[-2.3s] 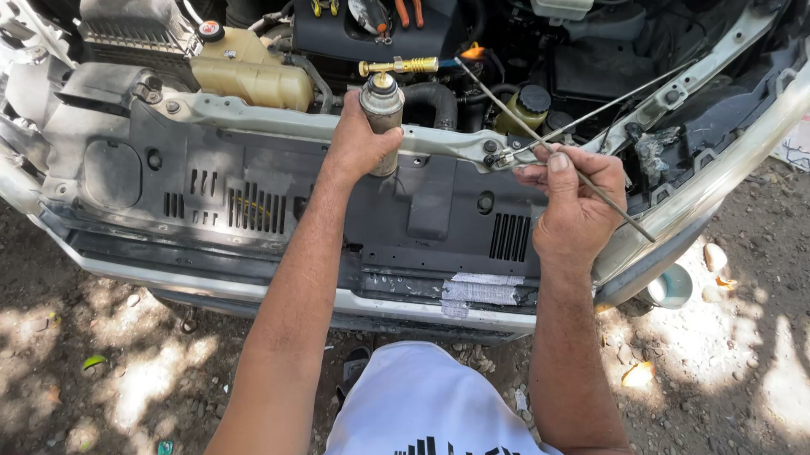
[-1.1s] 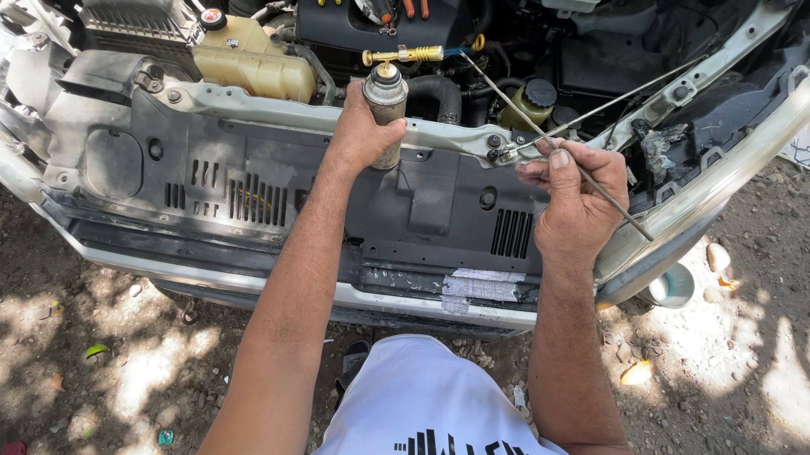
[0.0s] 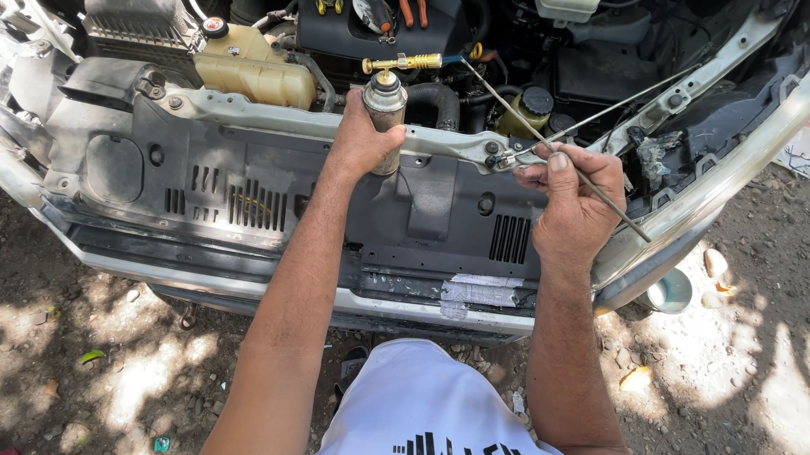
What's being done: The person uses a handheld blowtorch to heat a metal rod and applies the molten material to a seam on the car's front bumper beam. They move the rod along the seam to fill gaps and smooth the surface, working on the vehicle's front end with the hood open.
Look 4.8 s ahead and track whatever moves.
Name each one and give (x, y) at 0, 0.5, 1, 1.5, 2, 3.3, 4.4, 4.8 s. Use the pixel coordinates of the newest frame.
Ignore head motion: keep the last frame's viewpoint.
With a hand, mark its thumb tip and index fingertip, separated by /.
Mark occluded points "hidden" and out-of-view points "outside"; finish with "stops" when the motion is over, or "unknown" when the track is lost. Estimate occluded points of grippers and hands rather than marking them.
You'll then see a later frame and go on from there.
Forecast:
thin metal rod: (554, 152) (559, 153) (559, 151) (561, 152) (562, 150) (560, 151) (505, 283) (505, 280)
right hand: (562, 158)/(564, 153) (567, 157)/(568, 153) (567, 157)/(568, 153) (568, 158)/(571, 154) (571, 156)/(572, 152) (568, 157)/(569, 153) (512, 284)/(508, 281) (512, 283)/(507, 280)

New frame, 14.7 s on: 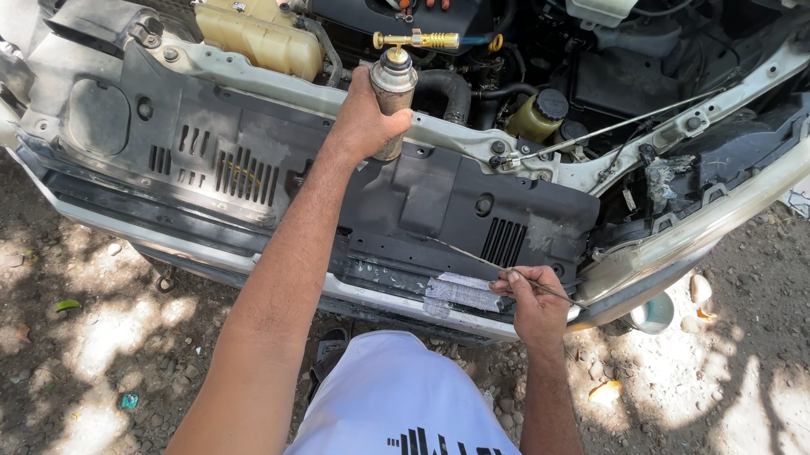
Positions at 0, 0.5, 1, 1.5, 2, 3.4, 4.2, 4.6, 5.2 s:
gas canister blowtorch with brass nozzle: (394, 92) (393, 92) (392, 91) (392, 90) (393, 89) (392, 89) (391, 89) (394, 95) (408, 111)
thin metal rod: (510, 272) (510, 274) (511, 275) (510, 276) (513, 276) (505, 271) (516, 275) (602, 226) (562, 194)
left hand: (408, 116)/(380, 74) (409, 117)/(379, 74) (410, 115)/(381, 75) (409, 114)/(382, 72) (409, 114)/(382, 72) (408, 113)/(381, 72) (407, 113)/(380, 73) (408, 117)/(382, 73) (420, 138)/(400, 91)
right hand: (517, 275)/(513, 273) (516, 276)/(513, 274) (515, 277)/(513, 275) (514, 278)/(512, 276) (522, 277)/(520, 277) (514, 273)/(512, 271) (524, 276)/(522, 273) (604, 221)/(604, 218) (572, 206)/(578, 201)

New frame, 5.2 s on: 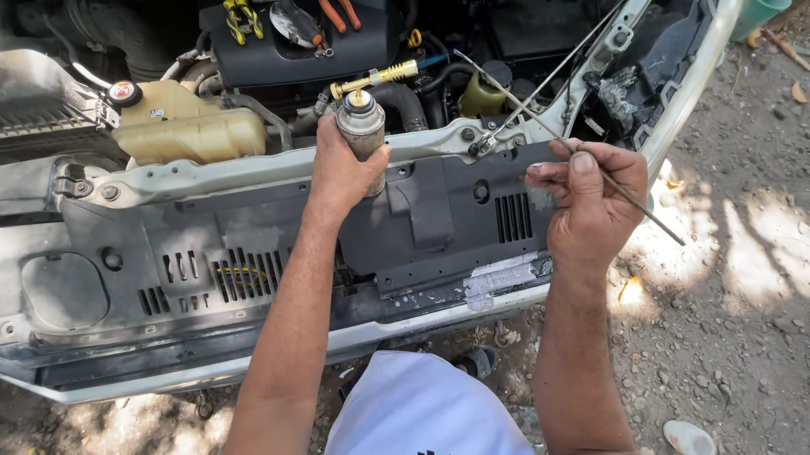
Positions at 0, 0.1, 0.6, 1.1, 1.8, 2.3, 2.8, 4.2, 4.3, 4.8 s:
thin metal rod: (570, 148) (566, 144) (547, 144) (552, 148) stops
right hand: (585, 155)/(587, 148) (583, 152)/(585, 146) (564, 151)/(565, 145) (568, 156)/(570, 149) (574, 153)/(576, 145) (570, 152)/(570, 145) (566, 154)/(565, 145) (570, 154)/(571, 147) stops

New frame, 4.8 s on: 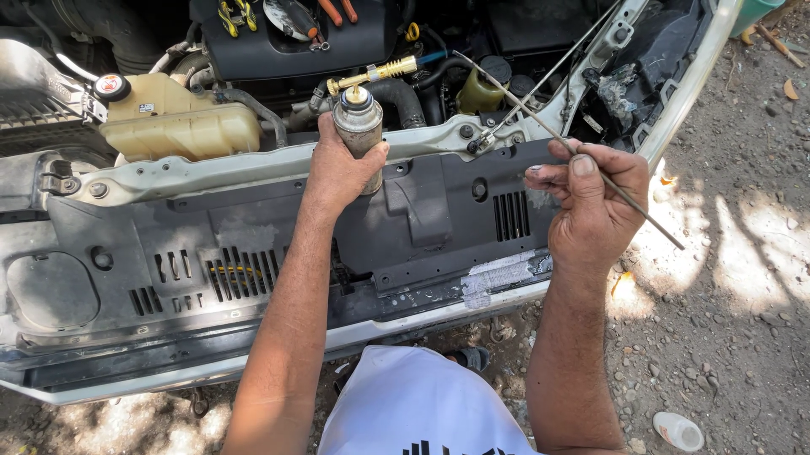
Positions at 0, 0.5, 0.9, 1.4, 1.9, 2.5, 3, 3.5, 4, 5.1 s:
thin metal rod: (570, 150) (570, 149) (570, 149) (570, 146) (534, 267) (509, 266) stops
right hand: (587, 158)/(588, 151) (587, 157)/(586, 149) (588, 158)/(588, 148) (591, 154)/(590, 146) (547, 268)/(544, 264) (516, 265)/(512, 263) stops

